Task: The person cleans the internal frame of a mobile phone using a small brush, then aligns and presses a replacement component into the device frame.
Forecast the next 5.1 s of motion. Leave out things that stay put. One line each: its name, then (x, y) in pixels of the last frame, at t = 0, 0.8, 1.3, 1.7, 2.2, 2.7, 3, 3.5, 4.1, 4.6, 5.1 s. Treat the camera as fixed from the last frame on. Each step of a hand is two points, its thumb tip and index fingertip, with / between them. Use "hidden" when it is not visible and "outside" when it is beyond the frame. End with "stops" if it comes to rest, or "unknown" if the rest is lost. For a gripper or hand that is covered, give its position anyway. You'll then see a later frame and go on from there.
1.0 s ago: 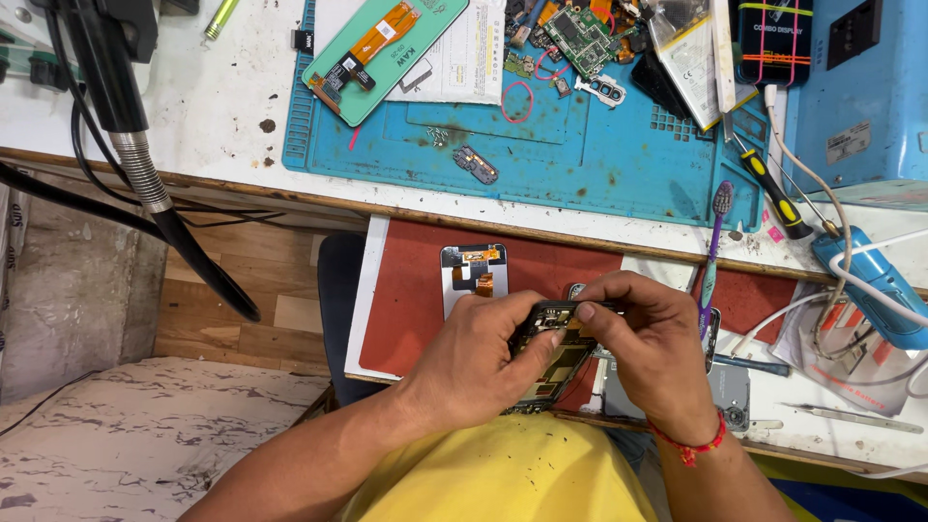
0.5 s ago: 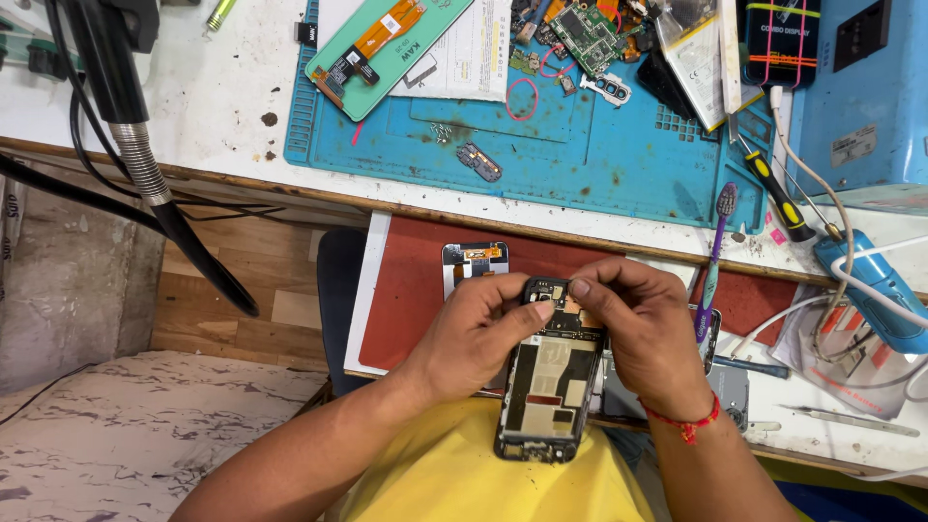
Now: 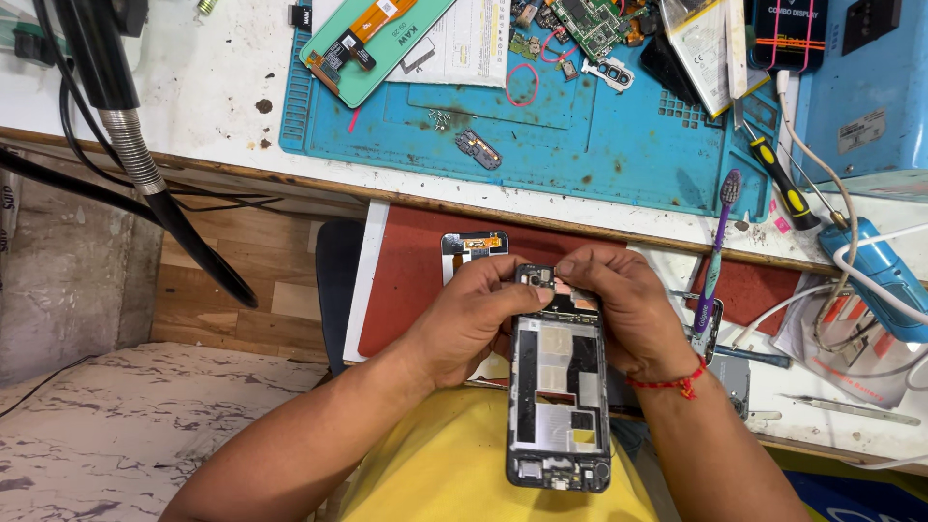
black phone frame with exposed circuit boards: (558, 377) (596, 368) (600, 361) (598, 349) (584, 290) (572, 334) (569, 351) (569, 339) (549, 343) (542, 336) (531, 313)
left hand: (540, 290)/(553, 292) (517, 265)/(545, 287) (522, 267)/(546, 286) (519, 268)/(552, 291) (547, 300)/(556, 283) (558, 310)/(568, 279) (547, 304)/(565, 284) (548, 294)/(548, 292) (547, 285)/(542, 274) (545, 271)/(537, 265) (529, 245)/(526, 237)
right hand: (573, 264)/(565, 272) (574, 275)/(559, 258) (574, 273)/(551, 266) (577, 273)/(549, 267) (602, 296)/(609, 260) (604, 294)/(606, 278) (602, 285)/(597, 267) (596, 312)/(598, 291) (621, 293)/(599, 263) (611, 288)/(591, 258) (588, 295)/(590, 243)

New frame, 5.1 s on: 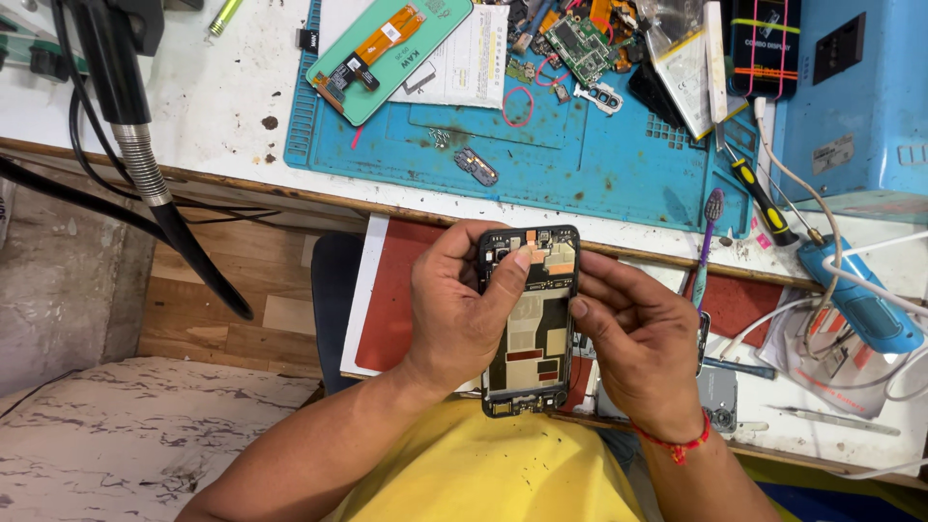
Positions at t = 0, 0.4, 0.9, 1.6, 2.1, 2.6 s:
black phone frame with exposed circuit boards: (526, 322) (532, 290) (520, 247) (532, 264) (527, 259) (527, 258)
left hand: (524, 256)/(521, 248) (522, 217)/(515, 205) (491, 163)/(486, 154) (510, 180)/(505, 172) (498, 169)/(497, 163) (502, 170)/(498, 163)
right hand: (580, 305)/(581, 255) (589, 309)/(595, 261) (587, 326)/(588, 283) (614, 286)/(610, 263) (613, 307)/(606, 286) (599, 310)/(604, 287)

